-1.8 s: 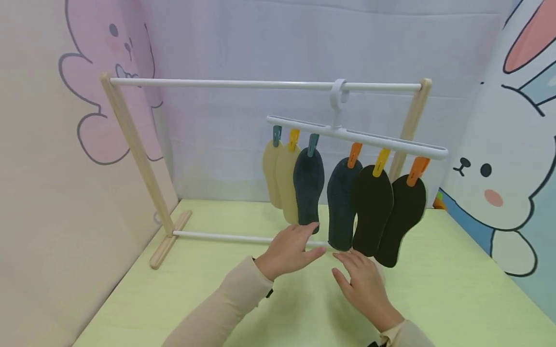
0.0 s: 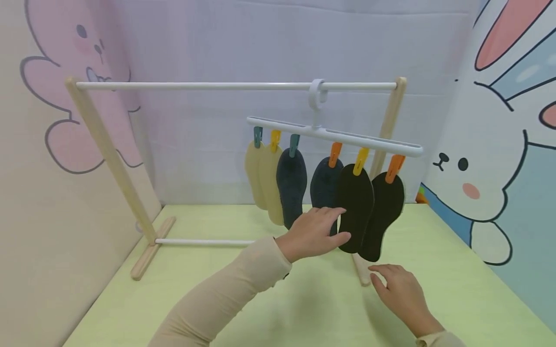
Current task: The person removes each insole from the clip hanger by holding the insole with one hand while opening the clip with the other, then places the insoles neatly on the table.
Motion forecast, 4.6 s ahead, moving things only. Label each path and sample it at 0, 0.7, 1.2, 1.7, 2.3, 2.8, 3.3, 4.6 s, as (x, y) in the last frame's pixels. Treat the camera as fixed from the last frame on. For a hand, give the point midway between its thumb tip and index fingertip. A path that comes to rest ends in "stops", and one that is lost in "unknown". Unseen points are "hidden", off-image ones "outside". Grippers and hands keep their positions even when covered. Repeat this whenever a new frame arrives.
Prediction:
black insole: (382, 215) (382, 215) (382, 215) (376, 224) (371, 236) (370, 242) (363, 243) (350, 245)
left hand: (345, 223) (361, 214) (363, 212) (364, 210) (363, 205) (369, 196) (371, 193) (360, 191)
right hand: (369, 273) (385, 265) (375, 251) (364, 257) (359, 275) (360, 280) (358, 281) (351, 232)

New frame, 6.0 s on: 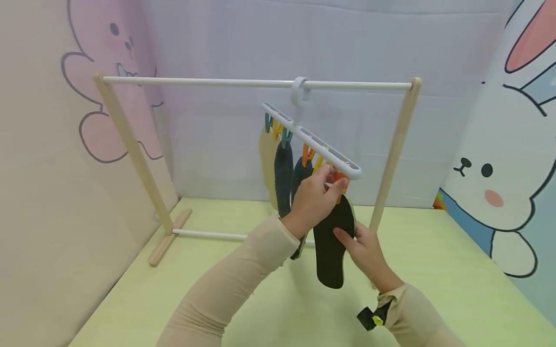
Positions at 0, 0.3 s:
black insole: (333, 239) (316, 237)
white clip hanger with colored pegs: (297, 130) (274, 129)
left hand: (344, 180) (325, 177)
right hand: (332, 230) (317, 227)

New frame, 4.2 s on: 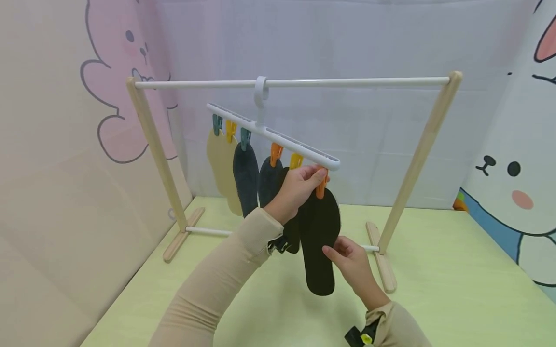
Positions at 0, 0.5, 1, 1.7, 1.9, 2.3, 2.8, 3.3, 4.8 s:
left hand: (327, 173) (327, 169) (328, 169) (327, 166) (327, 164) (326, 162) (325, 161) (324, 160) (327, 167)

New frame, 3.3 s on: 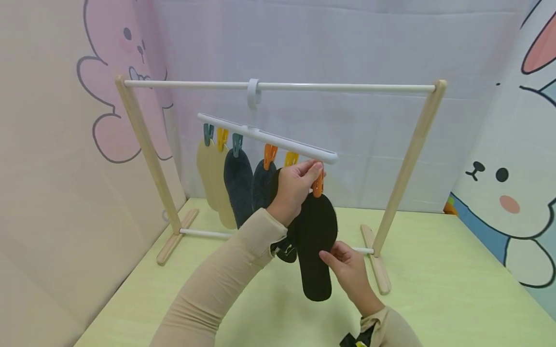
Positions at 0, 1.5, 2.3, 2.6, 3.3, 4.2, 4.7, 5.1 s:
black insole: (315, 246) (320, 252) (328, 252) (330, 251) (337, 253) (341, 259) (343, 261) (345, 264)
left hand: (321, 164) (324, 171) (320, 171) (320, 173) (327, 175) stops
right hand: (318, 252) (323, 260) (331, 259) (332, 259) (340, 260) (344, 264) (348, 267) (349, 265)

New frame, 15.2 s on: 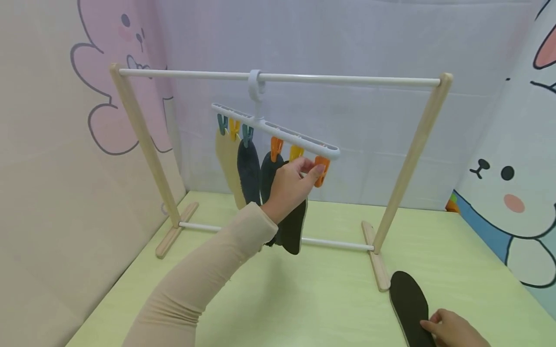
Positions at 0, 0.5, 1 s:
left hand: (321, 171) (315, 160) (310, 149)

